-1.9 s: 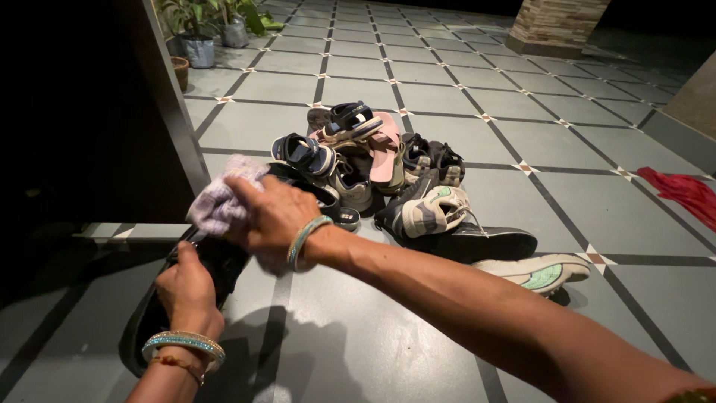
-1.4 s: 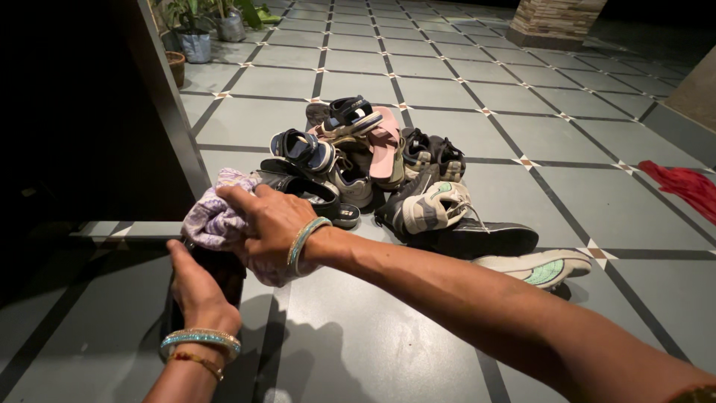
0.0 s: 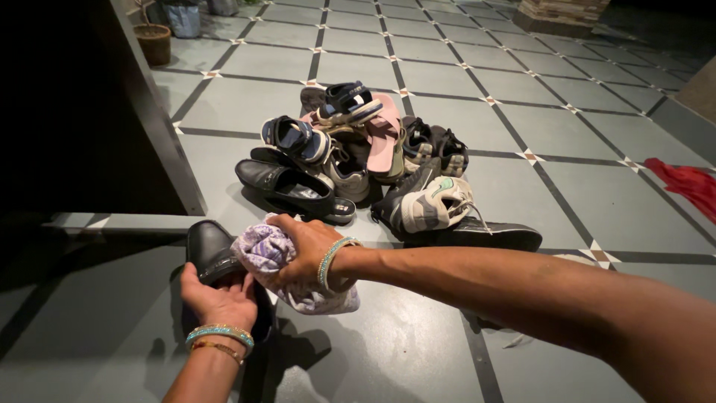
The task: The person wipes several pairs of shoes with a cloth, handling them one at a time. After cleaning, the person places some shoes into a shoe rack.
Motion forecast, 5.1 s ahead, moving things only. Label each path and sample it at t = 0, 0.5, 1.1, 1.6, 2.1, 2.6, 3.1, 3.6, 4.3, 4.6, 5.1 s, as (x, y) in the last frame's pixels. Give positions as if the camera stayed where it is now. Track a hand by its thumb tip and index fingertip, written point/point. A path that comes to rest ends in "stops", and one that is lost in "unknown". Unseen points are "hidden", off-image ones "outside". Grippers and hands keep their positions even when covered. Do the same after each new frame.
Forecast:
black leather loafer: (227, 272) (231, 279) (239, 319) (239, 319) (241, 280) (244, 279) (257, 298) (253, 279) (289, 257) (304, 249) (287, 253)
purple and white patterned cloth: (277, 260) (270, 269) (253, 254) (179, 270) (172, 276) (165, 285) (190, 285) (193, 270) (253, 190) (285, 194) (262, 186)
left hand: (186, 263)/(220, 257) (192, 265)/(222, 273) (201, 228)/(236, 248) (169, 233)/(191, 235) (172, 259)/(166, 241) (169, 274)/(147, 249) (194, 274)/(181, 244) (199, 264)/(178, 235) (248, 219)/(240, 156) (278, 228)/(289, 166) (255, 212)/(255, 158)
right hand: (279, 286)/(271, 220) (274, 292)/(265, 228) (238, 257)/(255, 204) (172, 221)/(182, 219) (220, 255)/(203, 279) (224, 262)/(233, 277) (243, 288)/(245, 274) (246, 270)/(244, 252) (283, 222)/(282, 206) (302, 210)/(300, 203) (290, 245)/(287, 225)

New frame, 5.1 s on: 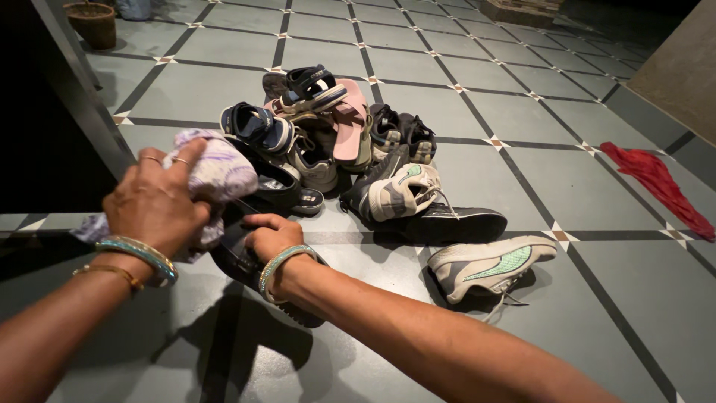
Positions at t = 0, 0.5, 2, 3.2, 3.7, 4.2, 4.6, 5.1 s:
black leather loafer: (244, 249) (250, 234) (280, 228) (247, 239) (250, 250) (259, 237) (283, 205) (257, 218)
purple and white patterned cloth: (210, 177) (219, 175) (231, 256) (197, 197) (232, 205) (222, 178) (245, 219) (202, 192)
left hand: (203, 206)/(200, 145) (205, 202)/(213, 141) (222, 287)/(206, 208) (190, 223)/(177, 157) (219, 229)/(227, 170) (212, 207)/(201, 141) (244, 256)/(210, 171) (207, 226)/(155, 149)
right hand: (248, 241)/(245, 219) (246, 228)/(260, 198) (281, 208)/(282, 198) (247, 241)/(256, 205) (232, 241)/(263, 206) (248, 216)/(264, 203) (273, 183)/(282, 185) (257, 191)/(264, 195)

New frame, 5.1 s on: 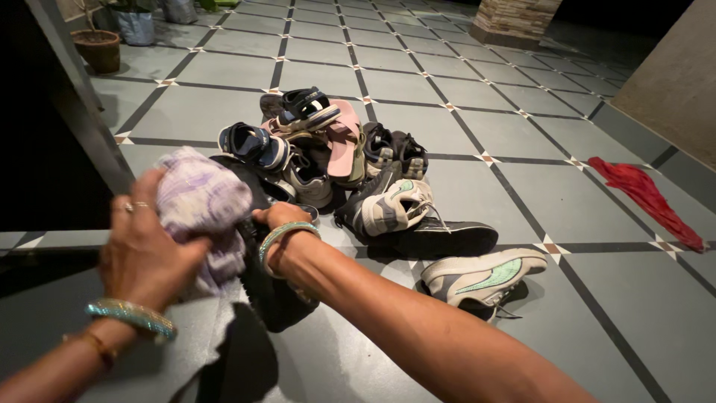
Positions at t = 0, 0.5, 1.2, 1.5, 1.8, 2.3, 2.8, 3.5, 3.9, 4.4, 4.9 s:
black leather loafer: (257, 237) (254, 232) (221, 281) (221, 296) (222, 301) (223, 288) (221, 285) (216, 272) (238, 237) (240, 246) (246, 255)
purple and white patterned cloth: (204, 213) (198, 233) (159, 226) (160, 194) (219, 200) (176, 181) (196, 163) (180, 182) (170, 190) (193, 178) (179, 194)
left hand: (208, 247)/(159, 172) (198, 253)/(158, 195) (167, 231)/(133, 186) (161, 208)/(135, 153) (194, 210)/(234, 173) (148, 208)/(163, 146) (164, 190)/(190, 125) (166, 216)/(168, 146) (148, 226)/(155, 155) (178, 214)/(181, 143) (176, 207)/(137, 146)
right hand: (257, 211)/(265, 214) (248, 230)/(256, 201) (245, 314)/(249, 312) (248, 326)/(257, 322) (243, 335)/(254, 331) (240, 317)/(248, 313) (238, 315)/(242, 312) (247, 288)/(240, 300) (250, 244)/(231, 244) (227, 215)/(220, 207) (231, 210)/(223, 198)

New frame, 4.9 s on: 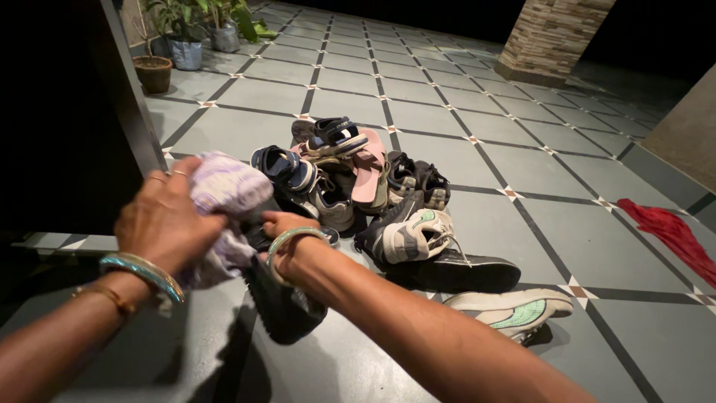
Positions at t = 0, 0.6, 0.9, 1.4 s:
black leather loafer: (274, 269) (289, 229) (270, 256) (276, 238)
purple and white patterned cloth: (224, 207) (232, 253) (206, 204) (217, 239)
left hand: (220, 219)/(192, 162) (231, 256)/(207, 191) (207, 207)/(169, 158) (218, 247)/(182, 191)
right hand: (265, 225)/(258, 213) (297, 199)/(292, 186) (274, 224)/(268, 208) (288, 203)/(283, 190)

